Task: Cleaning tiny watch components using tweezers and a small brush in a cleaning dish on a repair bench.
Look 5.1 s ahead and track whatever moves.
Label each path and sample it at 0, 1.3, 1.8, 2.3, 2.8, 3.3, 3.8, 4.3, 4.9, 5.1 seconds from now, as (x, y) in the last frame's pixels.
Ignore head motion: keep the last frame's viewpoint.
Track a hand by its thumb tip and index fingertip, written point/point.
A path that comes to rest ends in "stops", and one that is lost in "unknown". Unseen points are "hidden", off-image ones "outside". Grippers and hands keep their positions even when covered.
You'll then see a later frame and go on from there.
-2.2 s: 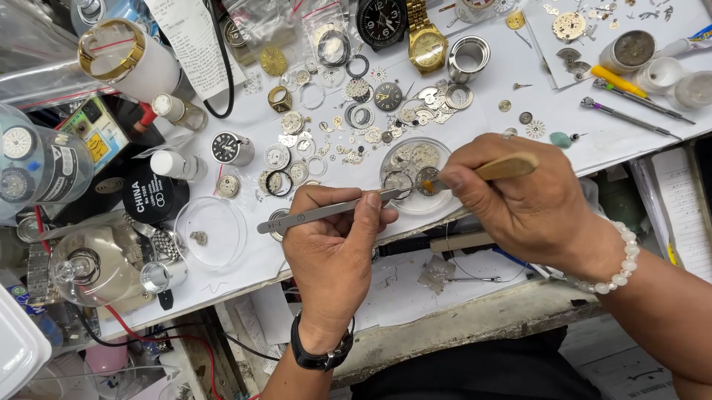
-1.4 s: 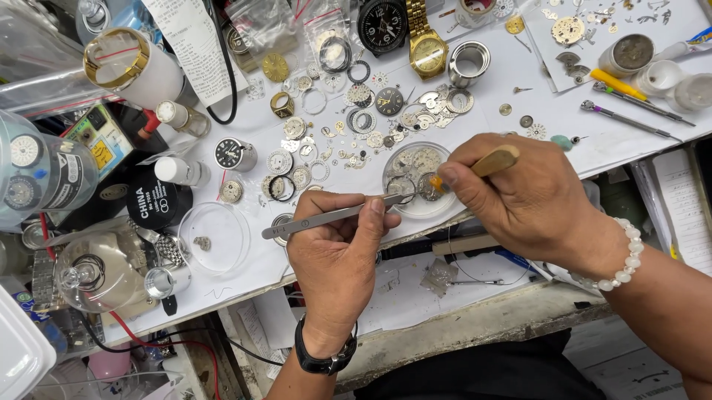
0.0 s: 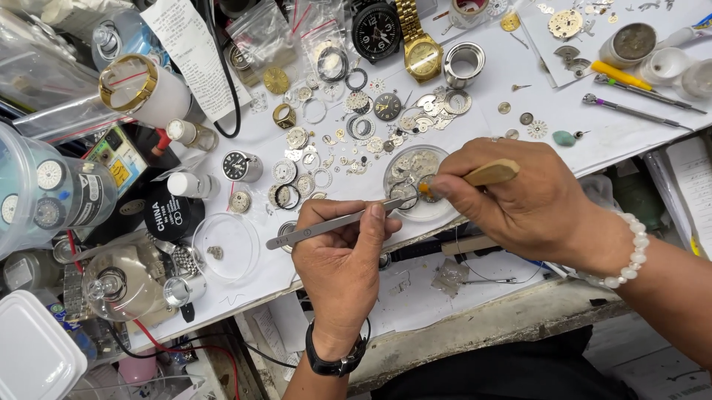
steel tweezers: (339, 222) (365, 266) (393, 277) (391, 271) (393, 271) stops
wooden-handled brush: (472, 179) (497, 142) (464, 145) (461, 157) (457, 149) (455, 150) (462, 148) (455, 147) (452, 152) (454, 159)
left hand: (377, 209)/(362, 209) (402, 241)/(390, 220) (406, 243)/(414, 241) (407, 237)/(411, 232) (409, 239)/(415, 233) stops
right hand: (438, 189)/(438, 182) (458, 161)/(456, 159) (428, 165)/(439, 159) (427, 180)/(438, 171) (424, 169)/(434, 167) (428, 167)/(448, 163) (428, 163)/(442, 160) (421, 162)/(435, 164) (417, 177)/(425, 168) (419, 185)/(428, 173)

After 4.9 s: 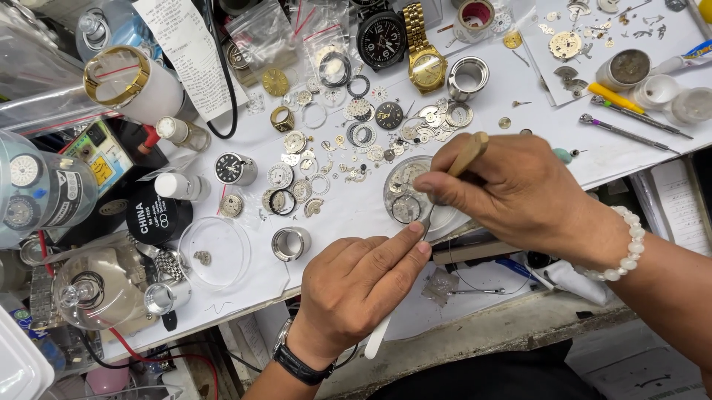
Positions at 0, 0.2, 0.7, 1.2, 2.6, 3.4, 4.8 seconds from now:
steel tweezers: (399, 282) (401, 283) (402, 283) (401, 283) (401, 283) (404, 284) (346, 217)
wooden-handled brush: (459, 166) (462, 173) (459, 166) (469, 159) (463, 161) (462, 167) (496, 192)
left hand: (414, 249)/(424, 245) (414, 250)/(424, 247) (415, 248)/(425, 245) (416, 248)/(424, 245) (416, 250)/(423, 247) (417, 249)/(427, 246) (390, 205)/(376, 202)
right hand: (423, 189)/(430, 180) (426, 197)/(434, 186) (422, 191)/(428, 181) (433, 183)/(435, 175) (426, 176)/(442, 163) (428, 192)/(449, 185) (450, 208)/(455, 199)

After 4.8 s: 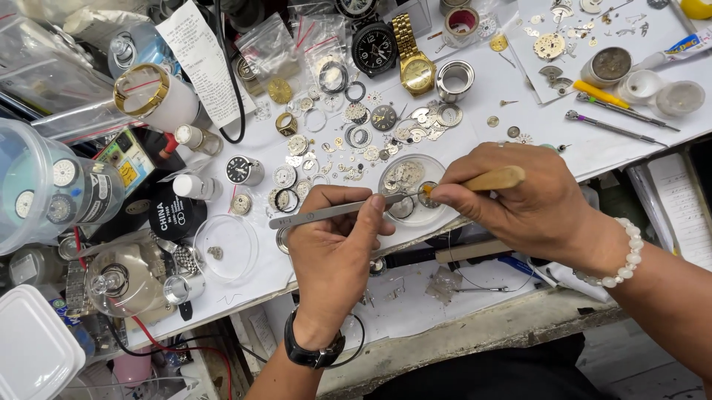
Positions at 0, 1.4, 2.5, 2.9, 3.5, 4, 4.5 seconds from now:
steel tweezers: (340, 210) (391, 266) (389, 261) (390, 262) (390, 262) (390, 261) (377, 254)
wooden-handled brush: (476, 183) (450, 162) (444, 163) (446, 155) (448, 157) (511, 136) (509, 155)
round grey watch movement plate: (429, 196) (429, 196) (429, 196) (429, 196) (429, 196) (429, 196) (420, 168)
left hand: (380, 198)/(369, 197) (409, 237)/(410, 234) (402, 234)/(409, 230) (401, 234)/(410, 229) (402, 232)/(409, 229) (397, 237)/(407, 230) (400, 222)/(395, 211)
right hand: (433, 199)/(439, 191) (420, 183)/(434, 176) (418, 178)/(434, 177) (419, 169)/(425, 164) (419, 176)/(431, 175) (469, 146)/(466, 155) (471, 160)/(463, 158)

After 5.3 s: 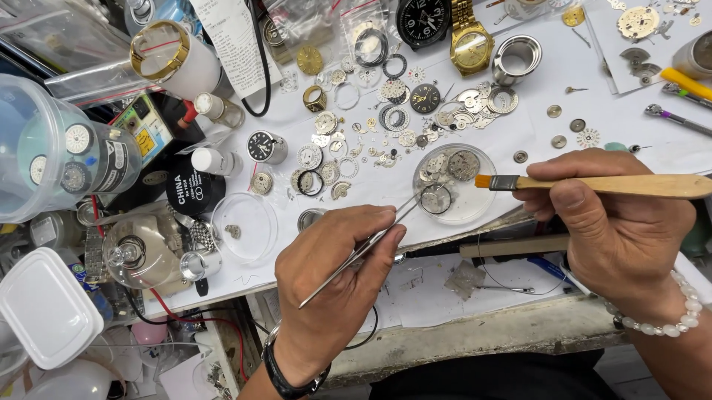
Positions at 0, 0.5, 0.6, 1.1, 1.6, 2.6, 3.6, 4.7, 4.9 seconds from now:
steel tweezers: (362, 250) (386, 263) (391, 261) (392, 259) (398, 241) (411, 237) (417, 228) stops
wooden-handled brush: (595, 184) (594, 186) (596, 187) (603, 186) (597, 189) (535, 173) (518, 165) (517, 170) (523, 165)
thin metal watch ring: (435, 199) (441, 199) (443, 199) (449, 199) (449, 199) (470, 201) (455, 204) (463, 209) (461, 212)
round silver watch movement plate: (435, 199) (435, 199) (435, 199) (435, 199) (437, 199) (447, 168) stops
left hand: (399, 232)/(391, 217) (414, 224)/(410, 227) (416, 224)/(415, 229) (416, 223)/(420, 230) (428, 213)/(427, 209) (444, 211)/(441, 212) (438, 202)/(431, 212) (436, 206)/(428, 232) (432, 209)/(425, 232)
right hand: (562, 181)/(543, 169) (562, 186)/(543, 169) (564, 187)/(545, 170) (573, 185)/(547, 171) (567, 188)/(546, 168) (494, 185)/(498, 165) (488, 174)/(488, 167) (487, 183)/(490, 167) (492, 179)/(495, 167)

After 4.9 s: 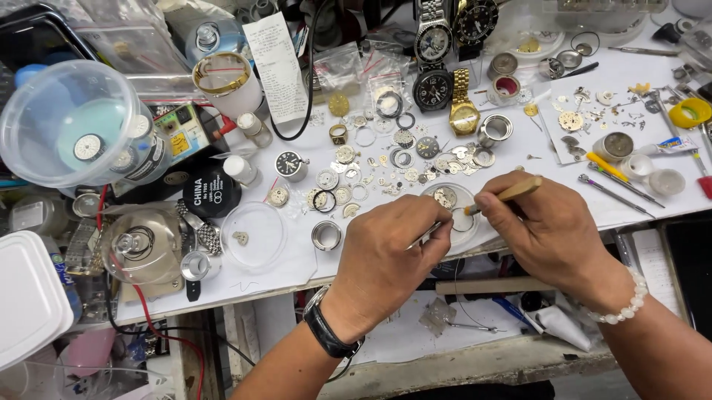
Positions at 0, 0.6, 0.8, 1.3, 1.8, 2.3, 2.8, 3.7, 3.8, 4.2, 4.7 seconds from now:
wooden-handled brush: (504, 194) (508, 193) (497, 194) (500, 193) (498, 193) (492, 199) (492, 202) (495, 199) (501, 197) stops
left hand: (441, 216)/(438, 230) (445, 213)/(445, 224) (445, 212)/(442, 224) (436, 211)/(437, 226) (444, 211)/(440, 225) (444, 215)/(441, 227) (444, 213)/(440, 227) (450, 212)/(450, 221) (450, 213)/(448, 225) stops

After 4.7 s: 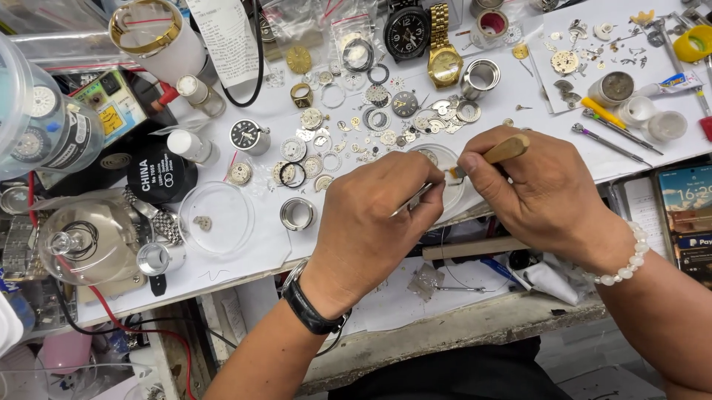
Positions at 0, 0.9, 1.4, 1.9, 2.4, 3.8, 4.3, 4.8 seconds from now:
steel tweezers: (414, 197) (412, 200) (421, 204) (415, 207) (411, 211) (395, 211) (402, 200) (401, 199)
wooden-handled brush: (489, 158) (487, 159) (489, 156) (489, 160) (490, 155) (499, 148) (520, 142) (481, 158)
left hand: (430, 175)/(426, 193) (426, 175)/(422, 194) (428, 176)/(428, 192) (423, 180)/(421, 198) (422, 181)/(421, 202) (428, 205)/(419, 188) (436, 190)/(431, 171) (432, 181)/(427, 182)
right hand: (467, 161)/(469, 160) (466, 163)/(467, 156) (467, 160)/(467, 154) (467, 162)/(469, 163) (466, 159)/(473, 165) (476, 150)/(469, 161) (493, 145)/(487, 153) (461, 162)/(458, 157)

